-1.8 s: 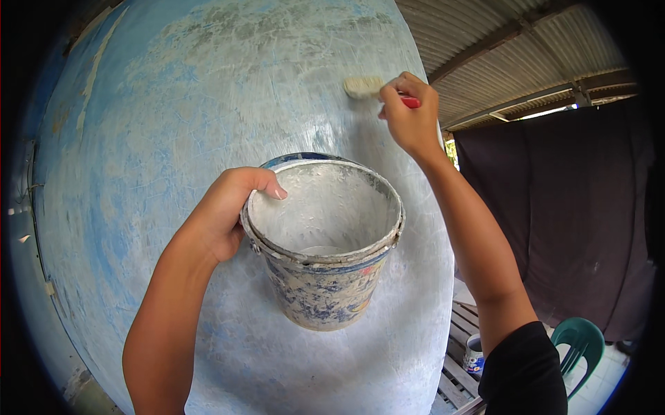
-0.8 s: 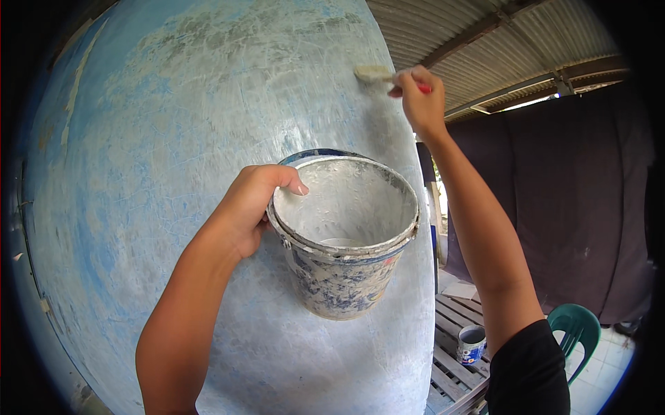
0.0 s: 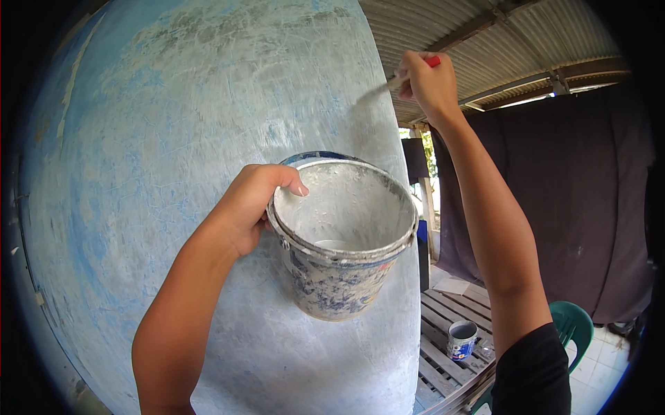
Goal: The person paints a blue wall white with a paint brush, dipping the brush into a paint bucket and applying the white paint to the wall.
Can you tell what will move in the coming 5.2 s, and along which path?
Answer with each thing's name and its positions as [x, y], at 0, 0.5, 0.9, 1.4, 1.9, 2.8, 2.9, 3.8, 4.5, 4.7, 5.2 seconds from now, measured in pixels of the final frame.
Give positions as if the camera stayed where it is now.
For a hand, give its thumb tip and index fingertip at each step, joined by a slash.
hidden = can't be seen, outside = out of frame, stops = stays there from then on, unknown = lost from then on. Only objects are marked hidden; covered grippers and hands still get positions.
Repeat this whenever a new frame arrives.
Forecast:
paint-splattered bucket: [342, 237] [335, 234] [343, 232] [335, 237] [303, 281] outside outside outside outside outside outside
paint brush with red-tipped handle: [399, 80] [404, 118] [371, 64] [374, 77] [392, 188] outside outside outside outside outside outside
left hand: [300, 186]/[306, 192] [294, 187]/[301, 190] [299, 184]/[308, 190] [294, 204]/[300, 210] [263, 254]/[266, 256] outside outside outside outside outside outside
right hand: [405, 59]/[398, 74] [406, 95]/[403, 113] [378, 64]/[376, 72] [380, 72]/[376, 83] [407, 164]/[403, 186] outside outside outside outside outside outside

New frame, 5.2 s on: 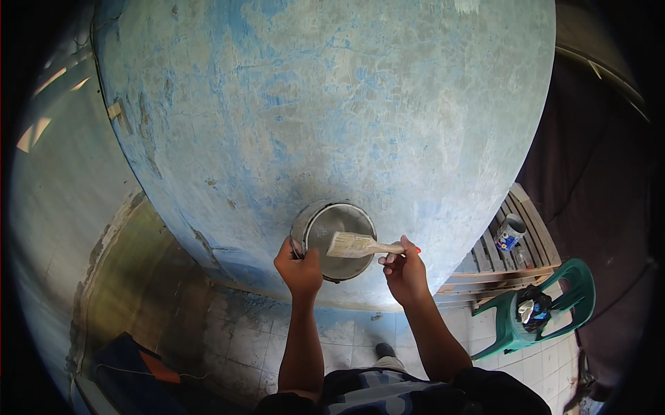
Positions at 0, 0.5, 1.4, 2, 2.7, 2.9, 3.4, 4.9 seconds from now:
paint-splattered bucket: [334, 241] [347, 231] [409, 94] [437, 29] [427, 30] [429, 30] [426, 30] [462, 29]
paint brush with red-tipped handle: [373, 247] [398, 222] [506, 51] hidden hidden outside outside hidden
left hand: [312, 248]/[299, 259] [316, 232]/[302, 236] [387, 53]/[381, 54] outside outside outside outside outside
right hand: [406, 238]/[395, 248] [422, 235]/[414, 221] [524, 82]/[518, 61] unknown

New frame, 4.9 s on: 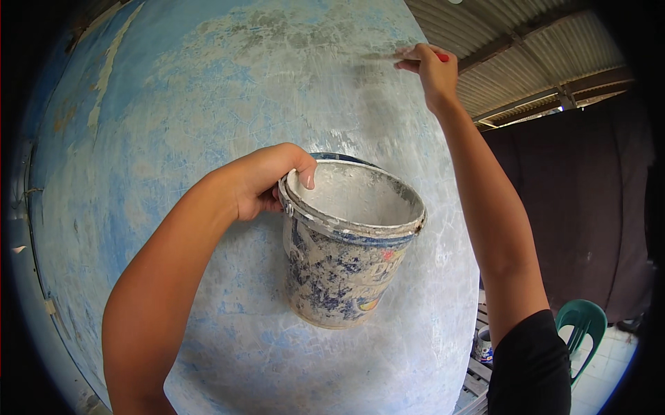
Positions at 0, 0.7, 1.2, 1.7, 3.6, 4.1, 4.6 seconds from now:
paint-splattered bucket: [347, 241] [380, 247] [366, 261] [346, 271] [355, 268] [362, 249] [346, 239]
paint brush with red-tipped handle: [401, 57] [402, 69] [405, 87] [404, 113] [411, 95] [383, 59] [378, 38]
left hand: [305, 182]/[311, 185] [336, 192]/[340, 196] [329, 212]/[331, 214] [303, 219]/[308, 221] [311, 225]/[311, 225] [317, 201]/[315, 202] [295, 195]/[299, 199]
right hand: [413, 49]/[400, 53] [406, 65]/[394, 69] [413, 81]/[398, 85] [415, 103]/[398, 111] [417, 74]/[406, 81] [386, 51]/[381, 54] [383, 31]/[377, 41]

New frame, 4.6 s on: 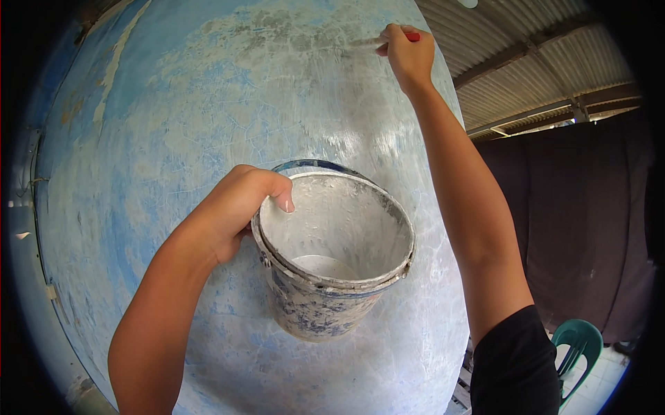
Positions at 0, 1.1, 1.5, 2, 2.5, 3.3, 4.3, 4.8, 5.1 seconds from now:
paint-splattered bucket: [332, 253] [314, 262] [293, 252] [294, 262] [284, 263] [272, 293] [288, 408] outside outside
paint brush with red-tipped handle: [382, 40] [388, 82] [345, 76] [367, 85] [327, 58] [336, 143] [390, 316] outside outside
left hand: [282, 206]/[288, 209] [269, 213]/[271, 218] [249, 205]/[252, 209] [249, 218]/[251, 221] [236, 218]/[244, 221] [219, 253]/[232, 252] [247, 408]/[231, 414] outside outside
right hand: [387, 33]/[381, 44] [393, 61]/[385, 80] [349, 58]/[354, 72] [372, 75]/[374, 84] [327, 53]/[335, 61] [334, 112]/[339, 130] [424, 297]/[412, 314] outside outside

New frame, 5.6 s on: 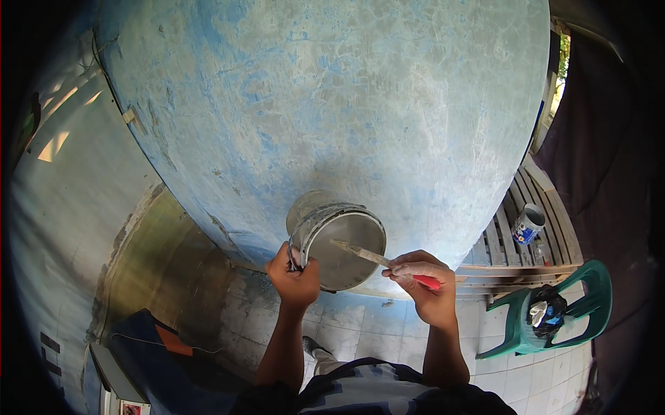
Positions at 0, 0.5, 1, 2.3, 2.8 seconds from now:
paint-splattered bucket: [337, 242] [346, 244] [347, 245] [366, 250] [376, 223]
paint brush with red-tipped handle: [384, 261] [384, 269] [388, 274] [415, 250] [425, 232]
left hand: [309, 256]/[299, 265] [323, 261]/[314, 271] [328, 268]/[319, 278] [337, 255]/[321, 261] [342, 221]/[325, 230]
right hand: [396, 277]/[395, 270] [386, 279]/[391, 257] [389, 285]/[392, 267] [448, 251]/[435, 251] [458, 241]/[445, 232]

